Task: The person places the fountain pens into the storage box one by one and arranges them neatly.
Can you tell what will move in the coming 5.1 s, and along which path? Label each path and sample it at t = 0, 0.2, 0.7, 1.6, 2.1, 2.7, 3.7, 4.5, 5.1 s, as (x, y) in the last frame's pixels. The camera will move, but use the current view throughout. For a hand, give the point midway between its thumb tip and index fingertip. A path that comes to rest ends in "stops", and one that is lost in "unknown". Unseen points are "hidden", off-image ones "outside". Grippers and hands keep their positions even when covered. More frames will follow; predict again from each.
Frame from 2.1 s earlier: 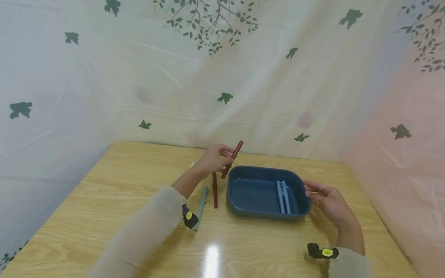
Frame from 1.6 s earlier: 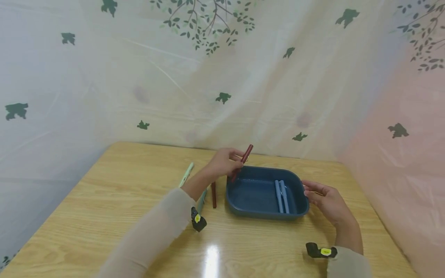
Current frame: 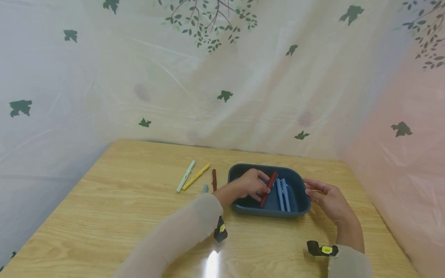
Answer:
left hand: (270, 187) (270, 189) (271, 191) (273, 193) (272, 193) (272, 190) (273, 188) (272, 181) (259, 167)

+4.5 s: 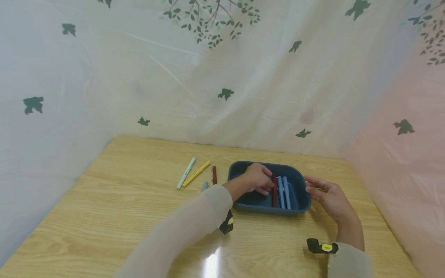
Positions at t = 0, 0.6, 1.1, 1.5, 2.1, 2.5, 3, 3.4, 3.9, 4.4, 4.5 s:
pale mint fountain pen: (186, 173) (186, 173) (186, 173) (186, 173) (186, 173) (186, 173) (186, 173) (186, 173) (193, 179) stops
left hand: (274, 181) (261, 168) (244, 161) (232, 164) (206, 166) (194, 166) (186, 167) (189, 168) (191, 170) stops

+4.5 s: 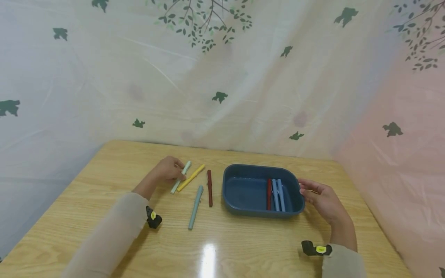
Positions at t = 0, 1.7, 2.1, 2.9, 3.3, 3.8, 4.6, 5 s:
pale mint fountain pen: (181, 177) (181, 164) (184, 157) (196, 152) (209, 151) (221, 154) (242, 165) (249, 171)
left hand: (185, 173) (186, 159) (189, 154) (203, 149) (215, 148) (228, 151) (249, 162) (256, 168)

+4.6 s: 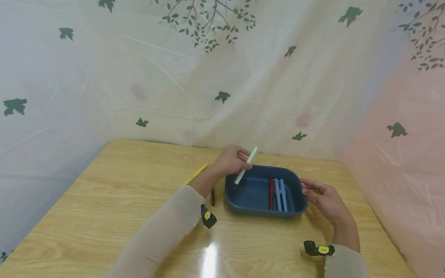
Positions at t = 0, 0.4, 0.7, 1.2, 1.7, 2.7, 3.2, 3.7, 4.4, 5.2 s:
pale mint fountain pen: (246, 165) (253, 172) (257, 177) (261, 184) (261, 187) (263, 192) stops
left hand: (252, 162) (258, 168) (262, 174) (266, 181) (266, 184) (265, 190) (267, 192) (266, 190) (266, 191) (264, 185)

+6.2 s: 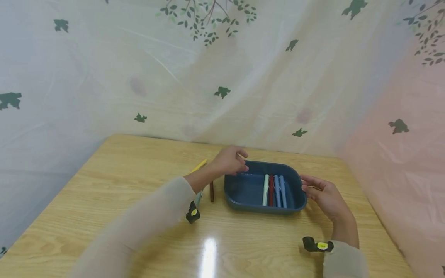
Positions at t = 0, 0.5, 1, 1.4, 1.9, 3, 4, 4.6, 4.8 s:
yellow fountain pen: (197, 168) (197, 168) (197, 168) (197, 168) (197, 168) (193, 172) (206, 158) (219, 156) (224, 155)
left hand: (248, 164) (228, 167) (212, 169) (203, 166) (198, 167) (199, 168) (211, 153) (224, 150) (230, 151)

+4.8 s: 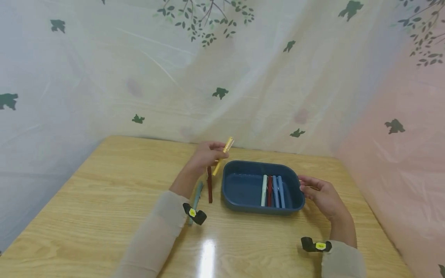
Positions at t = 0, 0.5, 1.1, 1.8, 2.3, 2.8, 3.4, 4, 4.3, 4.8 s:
yellow fountain pen: (222, 156) (234, 157) (246, 158) (257, 161) (259, 165) (260, 169) (259, 177) (256, 181) (254, 184) (252, 187)
left hand: (229, 151) (240, 152) (253, 152) (264, 155) (266, 159) (267, 165) (265, 173) (262, 179) (259, 182) (257, 185)

